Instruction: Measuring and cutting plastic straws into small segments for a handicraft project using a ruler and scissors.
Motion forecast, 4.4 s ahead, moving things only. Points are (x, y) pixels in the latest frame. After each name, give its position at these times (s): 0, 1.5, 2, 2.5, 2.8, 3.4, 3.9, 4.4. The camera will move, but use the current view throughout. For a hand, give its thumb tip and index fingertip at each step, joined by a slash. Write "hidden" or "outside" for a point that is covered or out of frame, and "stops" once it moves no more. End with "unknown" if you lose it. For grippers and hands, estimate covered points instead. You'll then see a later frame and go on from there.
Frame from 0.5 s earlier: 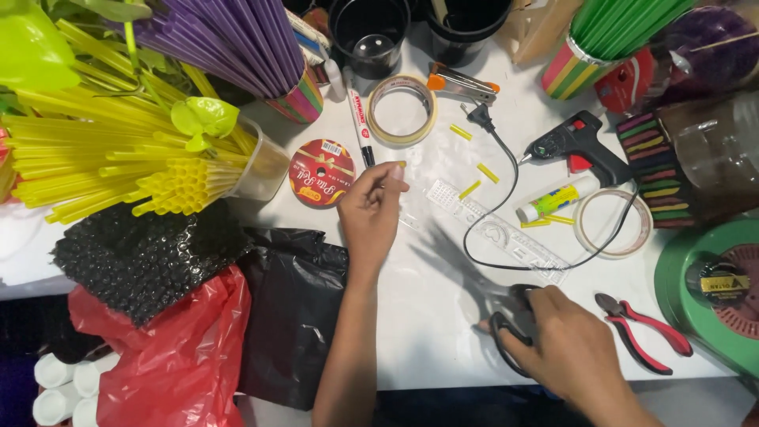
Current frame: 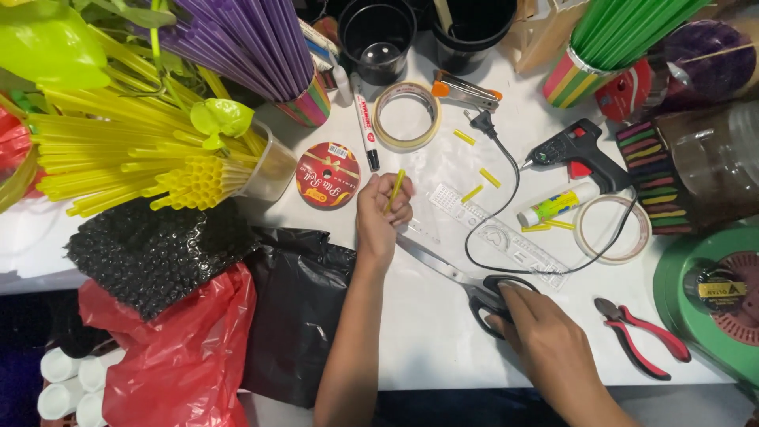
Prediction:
short yellow straw segment: (472, 193) (478, 193) (504, 184) (494, 212) (494, 213) (491, 201) stops
left hand: (378, 174)/(407, 189) (469, 198)/(468, 192) (484, 191)/(486, 190) (479, 216)/(474, 223) (483, 225)/(488, 229) (485, 218)/(486, 210) (481, 213)/(487, 209) (482, 211)/(486, 206)

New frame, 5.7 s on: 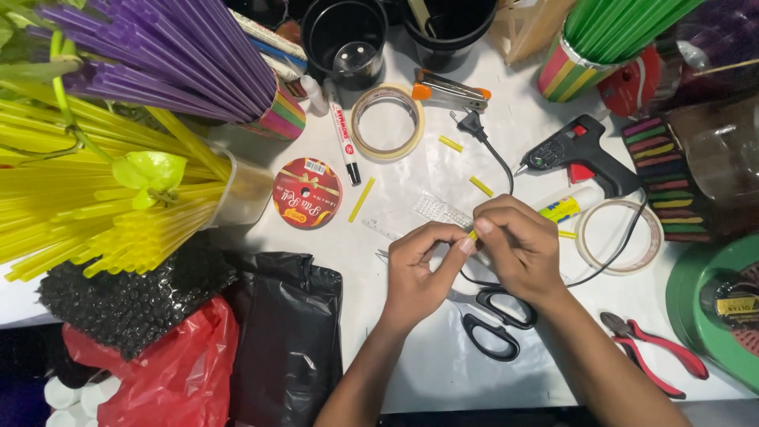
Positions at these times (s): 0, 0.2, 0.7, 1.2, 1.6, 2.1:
right hand: (482, 216)/(476, 236) (493, 208)/(486, 240) (460, 238)/(467, 231) (471, 223)/(472, 230) (484, 216)/(481, 230) (479, 221)/(494, 240)

